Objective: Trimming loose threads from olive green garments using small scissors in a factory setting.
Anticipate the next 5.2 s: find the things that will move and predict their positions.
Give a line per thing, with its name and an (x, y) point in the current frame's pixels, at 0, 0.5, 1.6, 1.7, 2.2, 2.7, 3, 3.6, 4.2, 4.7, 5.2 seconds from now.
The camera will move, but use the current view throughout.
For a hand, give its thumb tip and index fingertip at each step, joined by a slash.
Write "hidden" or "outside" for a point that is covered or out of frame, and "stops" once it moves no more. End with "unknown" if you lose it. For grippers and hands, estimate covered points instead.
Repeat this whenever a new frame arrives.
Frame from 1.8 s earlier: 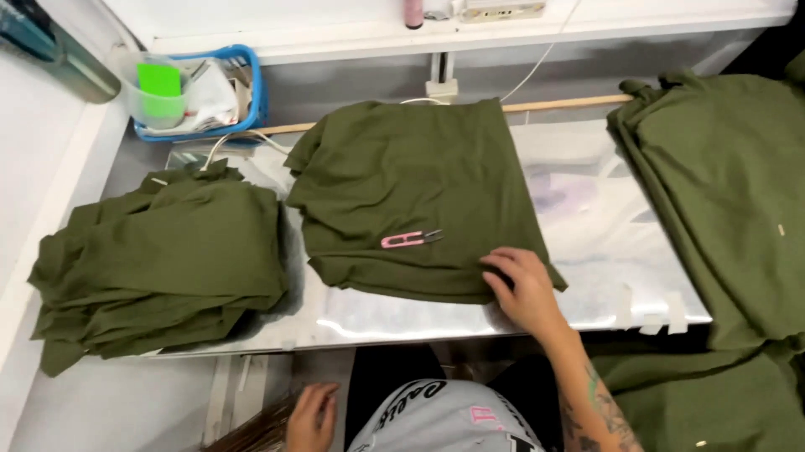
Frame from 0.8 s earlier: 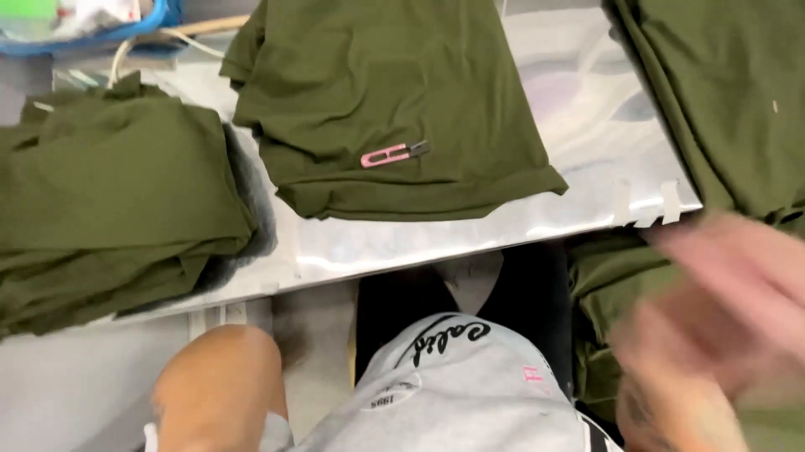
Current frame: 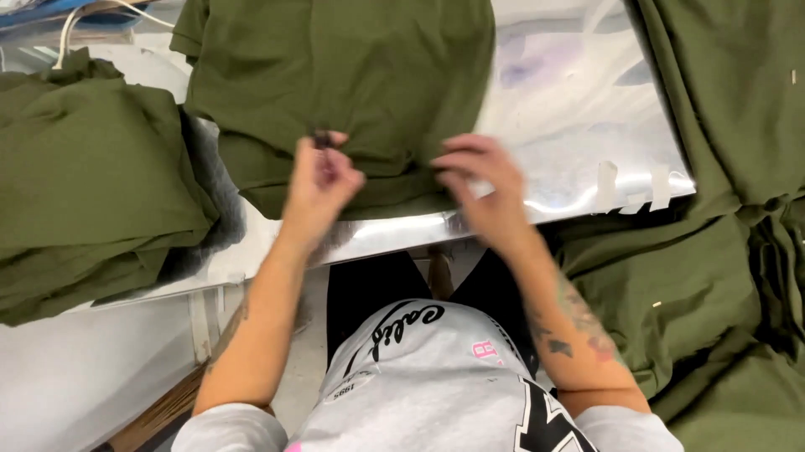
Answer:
pink-handled thread snips: (323, 151) (342, 170) (255, 242) (247, 229) (203, 115) (228, 187) (241, 226) (315, 171) (396, 111) (408, 173) (405, 200)
olive green T-shirt: (346, 94) (333, 92) (401, 184) (396, 189) (366, 184) outside (403, 153) (393, 164) (396, 167) (390, 168) (389, 169)
left hand: (361, 172)/(341, 141) (371, 173)/(368, 167) (274, 242)/(275, 229) (269, 226)/(264, 208) (243, 97)/(244, 91) (127, 59)/(55, 33) (269, 224)/(244, 204) (431, 99)/(437, 80) (417, 118)/(424, 109) (438, 176)/(433, 159) (428, 189)/(434, 186)
right hand: (440, 171)/(435, 161) (413, 182)/(422, 176) (580, 235)/(568, 221) (579, 211)/(569, 195) (568, 121)/(536, 120) (796, 23)/outside (572, 184)/(596, 165) (478, 98)/(470, 92) (493, 134)/(474, 136) (464, 172)/(457, 174) (456, 178)/(449, 182)

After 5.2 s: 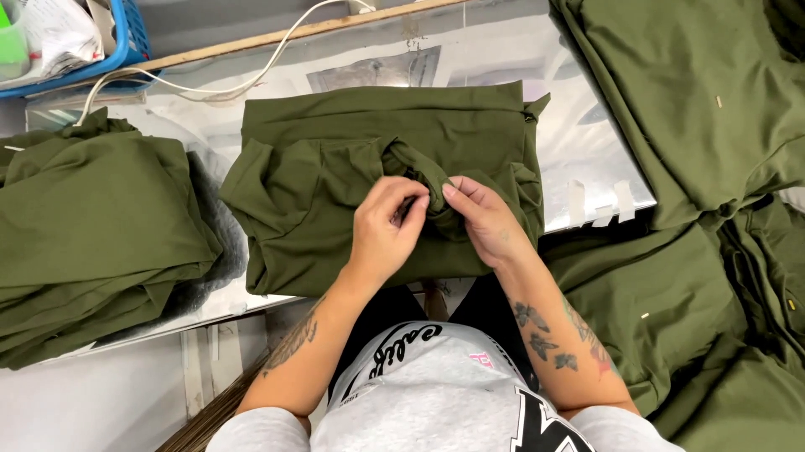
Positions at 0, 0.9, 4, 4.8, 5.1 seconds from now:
pink-handled thread snips: (400, 213) (416, 192) (445, 193) (465, 183) (466, 182)
olive green T-shirt: (384, 191) (393, 182) (459, 179) (390, 197) (394, 195)
left hand: (420, 196)/(426, 192) (432, 187)/(437, 186) (460, 198)/(467, 181) (471, 184)/(481, 175) (472, 186)/(480, 173)
right hand: (445, 187)/(439, 192) (452, 172)/(448, 167) (639, 294)/(657, 285) (435, 324)/(431, 316) (434, 332)/(423, 320)

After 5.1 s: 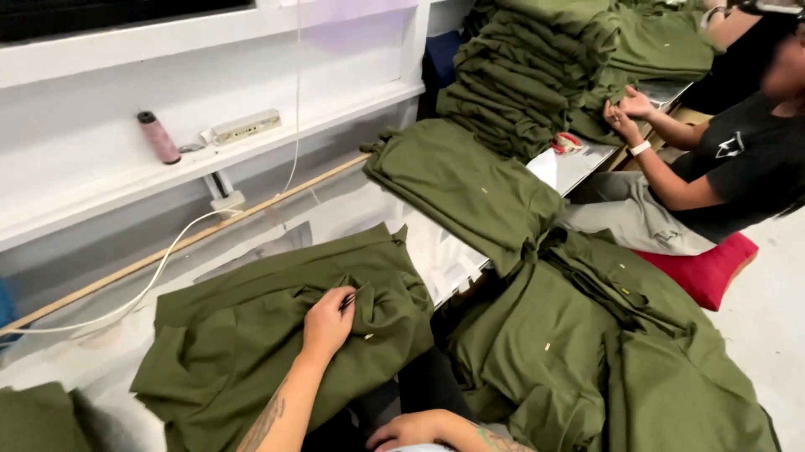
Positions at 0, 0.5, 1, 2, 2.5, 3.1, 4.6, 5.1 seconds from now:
pink-handled thread snips: (346, 301) (301, 300) (286, 295) (261, 300) (274, 307) (290, 302) (309, 311) (311, 309)
olive green T-shirt: (289, 336) (298, 316) (294, 326) (279, 318) (292, 333) (295, 319) (298, 330) (293, 331)
left hand: (351, 302)/(353, 290) (317, 286)/(321, 283) (307, 304)/(312, 300) (278, 292)/(280, 287) (288, 290)/(285, 284) (301, 297)/(296, 287) (315, 313)/(310, 304) (315, 313)/(310, 306)
right hand: (374, 451)/(363, 449) (346, 286)/(354, 277) (347, 286)/(363, 297) (302, 285)/(298, 282) (315, 288)/(313, 283) (311, 293)/(314, 288) (322, 303)/(322, 295) (320, 302)/(320, 295)

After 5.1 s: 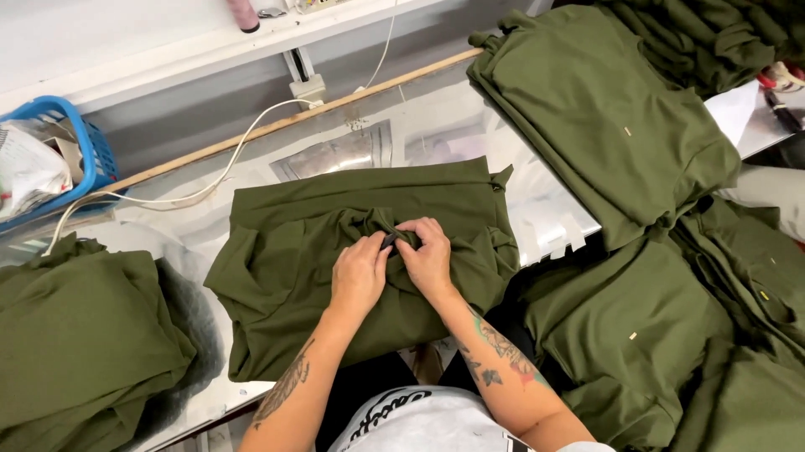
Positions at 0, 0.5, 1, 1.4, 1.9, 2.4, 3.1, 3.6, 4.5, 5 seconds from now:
pink-handled thread snips: (386, 244) (377, 241) (368, 248) (368, 256) (361, 232) (368, 248) (377, 243) stops
left hand: (390, 250)/(386, 239) (387, 239)/(386, 226) (382, 238)/(384, 233) (384, 241)/(387, 239) (383, 240)/(387, 233) (387, 253)/(377, 229) (371, 244)/(377, 236) stops

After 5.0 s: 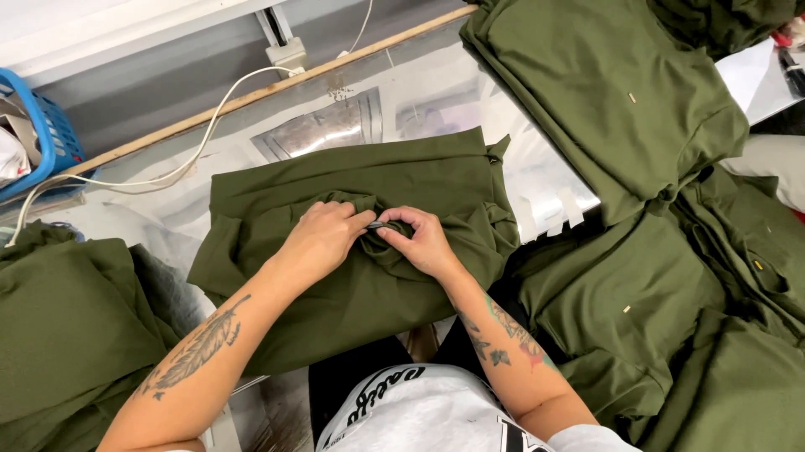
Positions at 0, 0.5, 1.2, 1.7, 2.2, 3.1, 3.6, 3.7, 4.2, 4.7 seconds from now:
pink-handled thread snips: (372, 226) (374, 227) (374, 228) (374, 229) (345, 222) (341, 223) (354, 232) (356, 232) (368, 240) (383, 230)
left hand: (363, 228)/(371, 221) (366, 229)/(375, 221) (367, 230)/(376, 220) (367, 233)/(377, 222) (364, 225)/(369, 200) (361, 223)/(362, 208) (369, 227)/(374, 220) (370, 227)/(376, 221) (376, 228)/(377, 226) (385, 224)/(382, 220)

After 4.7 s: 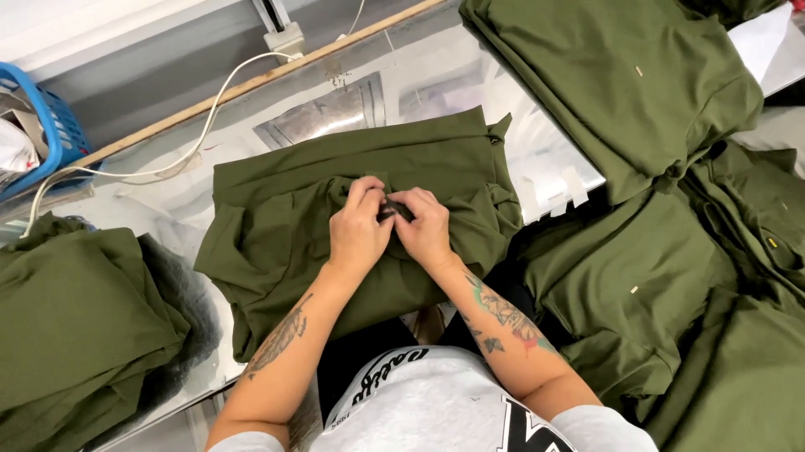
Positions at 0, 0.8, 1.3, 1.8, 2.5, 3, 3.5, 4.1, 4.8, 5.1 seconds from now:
pink-handled thread snips: (382, 213) (360, 217) (389, 219) (359, 214) (375, 210) stops
left hand: (385, 207)/(381, 203) (375, 204)/(377, 200) (384, 204)/(383, 203) (374, 207)/(376, 204) (384, 211)/(381, 202) (369, 219)/(369, 202) (377, 215)/(374, 201) stops

